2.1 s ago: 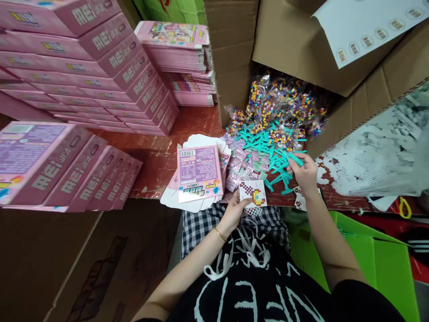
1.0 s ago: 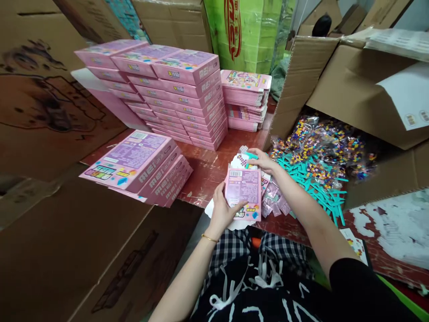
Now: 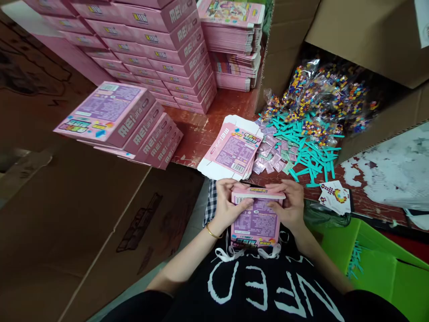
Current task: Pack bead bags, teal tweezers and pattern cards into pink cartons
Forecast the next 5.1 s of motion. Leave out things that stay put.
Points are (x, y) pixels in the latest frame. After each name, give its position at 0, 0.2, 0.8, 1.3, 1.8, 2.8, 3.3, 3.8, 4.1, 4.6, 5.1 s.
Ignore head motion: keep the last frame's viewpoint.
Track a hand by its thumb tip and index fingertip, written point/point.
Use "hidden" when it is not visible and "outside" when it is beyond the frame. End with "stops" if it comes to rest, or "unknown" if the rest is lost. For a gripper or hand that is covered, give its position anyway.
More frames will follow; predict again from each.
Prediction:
pink carton: (256, 217) (257, 216) (254, 215) (116, 109) (85, 99) stops
pink carton: (233, 149) (233, 149) (233, 149) (233, 149) (230, 152) (259, 207) (262, 220) (261, 218) (247, 180) (260, 201) (257, 189)
left hand: (250, 194)/(239, 184) (245, 187)/(243, 186) (252, 193)/(237, 176) (61, 104)/(71, 97) (211, 154)/(200, 134) (258, 186)/(249, 169) (260, 186)/(255, 178) (262, 190)/(253, 183) (223, 166)/(211, 158) (255, 213)/(250, 183) (259, 184)/(245, 159)
right hand: (269, 198)/(276, 182) (268, 189)/(264, 186) (264, 199)/(256, 186) (266, 171)/(263, 167) (241, 133)/(243, 130) (280, 176)/(274, 176) (277, 190)/(275, 186) (276, 209)/(275, 184) (298, 203)/(292, 195) (275, 158)/(278, 158) (285, 148)/(286, 148)

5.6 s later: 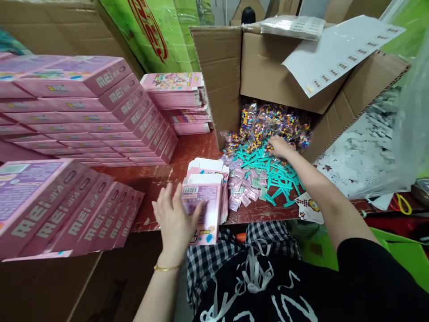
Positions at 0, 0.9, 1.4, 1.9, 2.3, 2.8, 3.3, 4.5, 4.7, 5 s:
pink carton: (200, 213) (201, 210) (201, 210) (201, 210) (201, 210) (201, 210) (191, 211) (265, 246) (233, 240) (233, 253)
pattern card: hidden (311, 200) (314, 180) (340, 169) (260, 212) (258, 217) (225, 206) (226, 249) (226, 262) hidden
teal tweezers: hidden hidden hidden hidden (273, 198) (271, 210) (231, 195) (243, 237) (247, 250) hidden
bag of colourful beads: (269, 148) (252, 238) (257, 225) (258, 212) (263, 232) (259, 238) (228, 225) (223, 241) (222, 245) hidden
left hand: (206, 202)/(184, 183) (255, 236)/(252, 226) (261, 227)/(255, 216) (260, 212)/(257, 207) (266, 219)/(258, 212) (258, 219)/(251, 208) (228, 216)/(211, 190) (206, 282)/(191, 271) (222, 273)/(193, 260) (215, 258)/(197, 243)
right hand: (270, 154)/(268, 145) (310, 197)/(321, 199) (315, 180)/(321, 176) (331, 171)/(341, 167) (272, 196)/(269, 190) (273, 193)/(270, 181) (228, 198)/(226, 177) unknown

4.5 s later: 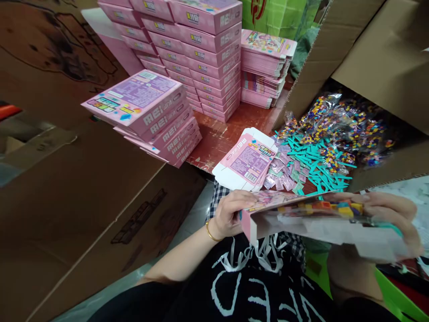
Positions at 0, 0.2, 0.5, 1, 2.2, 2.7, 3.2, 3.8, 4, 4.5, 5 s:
pink carton: (312, 224) (281, 203) (264, 215) (259, 239) (115, 72) (124, 80) stops
pink carton: (247, 161) (247, 161) (247, 161) (247, 161) (247, 161) (248, 163) (272, 192) (276, 231) (278, 235) (288, 242) (285, 198)
pattern card: (284, 205) (287, 213) hidden hidden hidden hidden hidden hidden hidden hidden hidden
teal tweezers: (309, 203) (316, 214) hidden hidden hidden hidden hidden hidden hidden hidden hidden
left hand: (257, 219)/(255, 204) (269, 221)/(256, 197) (259, 209)/(244, 191) (262, 207)/(252, 195) (43, 9)/(78, 38) (239, 176)/(232, 154) (255, 209)/(254, 192) (280, 202)/(274, 195) (281, 201)/(271, 193) (287, 210)/(281, 205) (259, 176)/(249, 171)

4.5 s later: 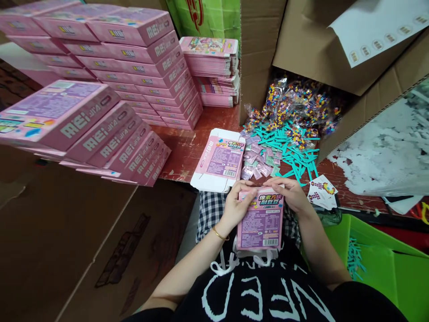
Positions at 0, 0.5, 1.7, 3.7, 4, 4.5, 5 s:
pink carton: (260, 220) (246, 181) (241, 183) (217, 164) stops
pattern card: hidden hidden hidden hidden (360, 168) (265, 179) (259, 174)
bag of colourful beads: hidden hidden hidden (267, 188) (265, 182) (265, 196) (259, 190)
left hand: (257, 192)/(253, 190) (219, 169)/(212, 168) (244, 181)/(231, 168) (270, 186)/(265, 182) (268, 181)/(265, 178) (270, 183)/(264, 178) (261, 176)/(258, 172)
right hand: (271, 186)/(268, 186) (280, 211)/(274, 187) (285, 141)/(282, 140) unknown

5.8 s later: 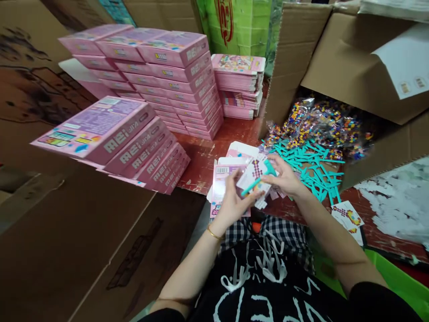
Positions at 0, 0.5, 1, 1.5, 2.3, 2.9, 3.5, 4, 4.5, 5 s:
pink carton: (234, 191) (232, 194) (261, 243) (266, 253) (266, 260) (247, 206) (99, 114) (93, 117) (103, 111) (103, 111)
pink carton: (241, 153) (241, 153) (241, 153) (241, 153) (241, 153) (241, 153) (241, 153) (241, 153) (241, 153) (239, 178)
pattern card: (255, 177) (223, 161) hidden hidden hidden hidden hidden hidden hidden hidden
teal tweezers: (259, 179) (234, 155) hidden hidden hidden hidden hidden hidden hidden hidden
right hand: (262, 175)/(267, 157) (230, 167)/(229, 155) (265, 224)/(257, 219) (281, 233)/(285, 228) (285, 243)/(281, 235) (296, 212)/(297, 196) (277, 223)/(275, 217) (271, 224)/(270, 217) (267, 228)/(266, 223) (244, 159)/(246, 155)

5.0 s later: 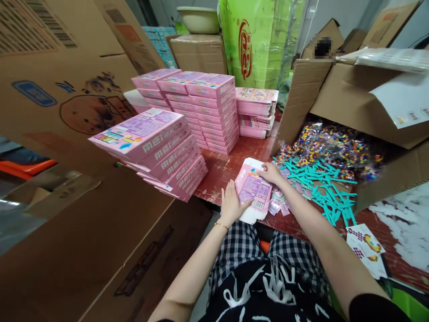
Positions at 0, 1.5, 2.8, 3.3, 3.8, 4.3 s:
pink carton: (253, 190) (305, 274) (306, 256) (288, 236) (259, 202) (256, 201)
left hand: (254, 200)/(236, 179) (301, 234)/(294, 227) (292, 272)/(289, 240) (288, 240)/(275, 218) (259, 195)/(242, 180) (275, 220)/(286, 202)
right hand: (258, 172)/(261, 168) (317, 241)/(315, 240) (305, 214)/(304, 213) (316, 186)/(310, 187) (318, 148)/(316, 151) (319, 155)/(324, 156)

